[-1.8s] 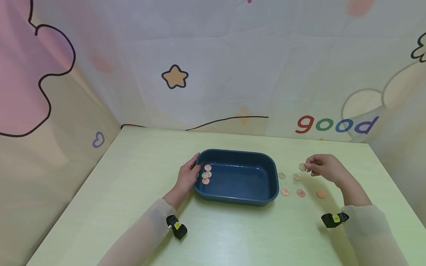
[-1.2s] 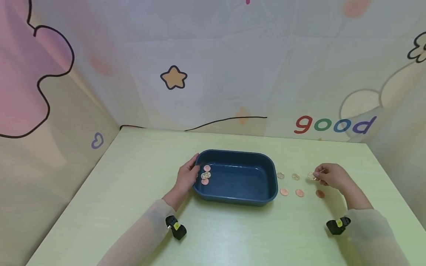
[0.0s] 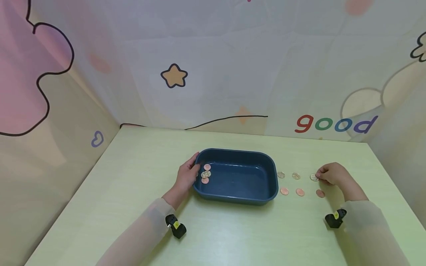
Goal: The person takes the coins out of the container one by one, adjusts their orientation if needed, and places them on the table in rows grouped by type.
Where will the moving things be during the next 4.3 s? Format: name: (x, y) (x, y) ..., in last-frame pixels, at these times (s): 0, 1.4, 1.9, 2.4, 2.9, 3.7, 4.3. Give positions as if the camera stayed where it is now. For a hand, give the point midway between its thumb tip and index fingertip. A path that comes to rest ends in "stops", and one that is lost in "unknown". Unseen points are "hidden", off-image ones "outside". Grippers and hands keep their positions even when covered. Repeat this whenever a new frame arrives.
right hand: (313, 174) (313, 173) (305, 152) (285, 144) (258, 146) (227, 160) (213, 166)

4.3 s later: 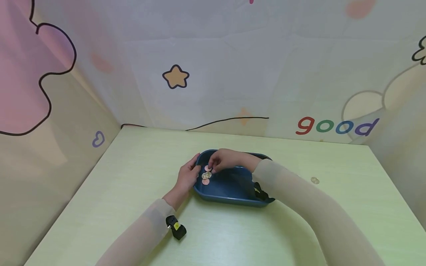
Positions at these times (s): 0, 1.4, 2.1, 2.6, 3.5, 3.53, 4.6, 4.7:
gold coin: (204, 176) (205, 176) (207, 178) (209, 174) (225, 158) (227, 158) (276, 162) (280, 163)
right hand: (214, 167) (209, 173) (211, 171) (213, 168) (228, 155) (230, 154) (276, 159) (279, 160)

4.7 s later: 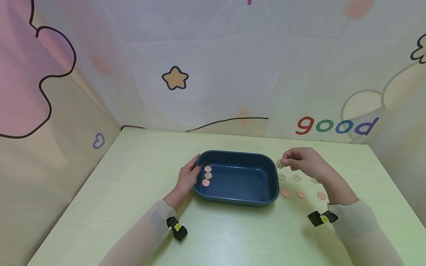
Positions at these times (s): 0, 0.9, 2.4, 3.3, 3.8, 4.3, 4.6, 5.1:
gold coin: (280, 163) (313, 171) hidden hidden hidden (335, 182) stops
right hand: (279, 161) (311, 167) unknown

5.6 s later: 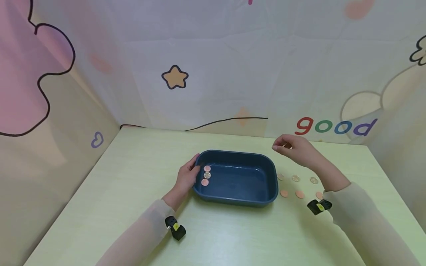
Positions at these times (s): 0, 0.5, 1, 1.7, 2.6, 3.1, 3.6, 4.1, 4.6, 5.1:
copper coin: (207, 168) (207, 168) (207, 168) (207, 168) (207, 170) (207, 171) (208, 172) (211, 171) (213, 164) (219, 159)
right hand: (272, 148) (249, 151) (229, 157) (214, 162) (210, 167) (210, 167) (211, 169) (215, 166) (217, 160) (224, 156)

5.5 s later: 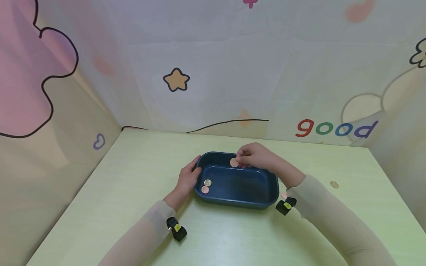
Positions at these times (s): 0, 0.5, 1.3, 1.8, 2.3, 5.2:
copper coin: (234, 163) (251, 167) (281, 172) (308, 175) (327, 185) hidden
right hand: (238, 159) (254, 164) (280, 168) (306, 173) (324, 181) unknown

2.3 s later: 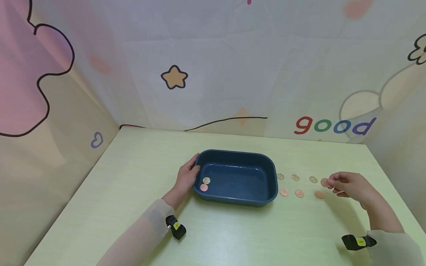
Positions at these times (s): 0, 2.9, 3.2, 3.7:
copper coin: (325, 183) hidden (339, 197) (339, 197)

